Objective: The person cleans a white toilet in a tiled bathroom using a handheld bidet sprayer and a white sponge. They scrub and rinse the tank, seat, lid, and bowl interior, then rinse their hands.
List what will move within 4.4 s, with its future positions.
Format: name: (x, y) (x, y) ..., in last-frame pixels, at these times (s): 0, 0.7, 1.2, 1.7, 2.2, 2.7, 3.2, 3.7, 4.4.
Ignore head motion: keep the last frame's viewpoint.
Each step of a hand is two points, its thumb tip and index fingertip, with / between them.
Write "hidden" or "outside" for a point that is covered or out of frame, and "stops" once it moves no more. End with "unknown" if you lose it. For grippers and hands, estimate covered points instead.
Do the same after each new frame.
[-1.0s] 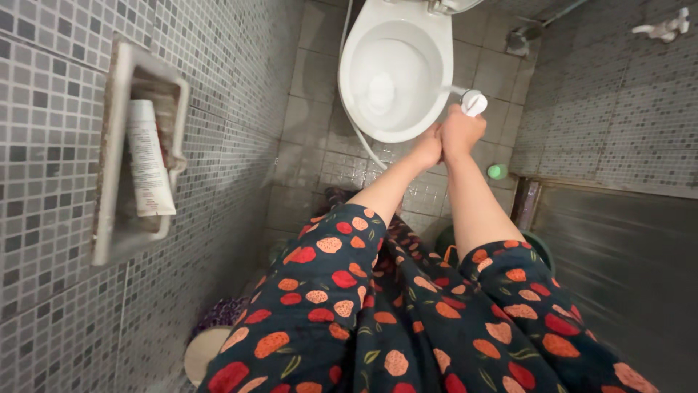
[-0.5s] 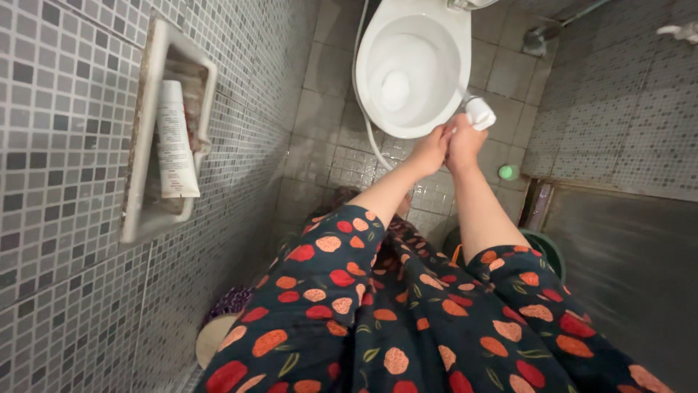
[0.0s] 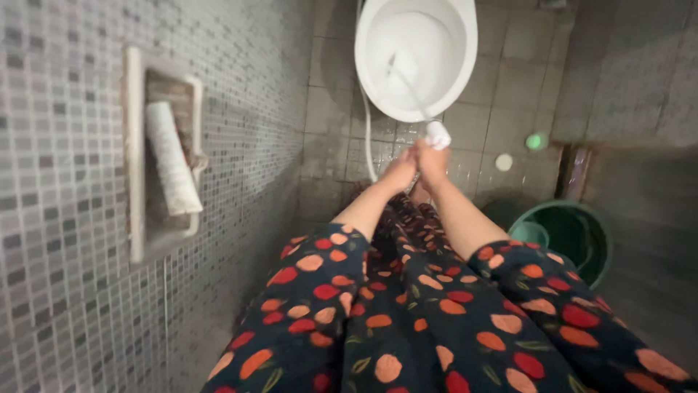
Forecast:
white handheld bidet sprayer: (436, 138) (493, 165) (517, 102) (533, 78) (478, 139) (465, 135) (444, 71) (466, 48) (496, 125)
left hand: (415, 153)/(417, 159) (472, 178)/(466, 172) (506, 118)/(495, 115) (516, 99)/(507, 90) (467, 144)/(454, 151) (457, 155)/(461, 155) (451, 92)/(462, 88) (450, 78)/(460, 80) (487, 61)/(493, 74)
right hand: (419, 142)/(418, 144) (478, 161)/(479, 164) (503, 100)/(503, 105) (521, 80)/(518, 87) (469, 134)/(467, 139) (456, 139)/(461, 140) (442, 84)/(449, 81) (454, 62)/(457, 61) (478, 130)/(475, 137)

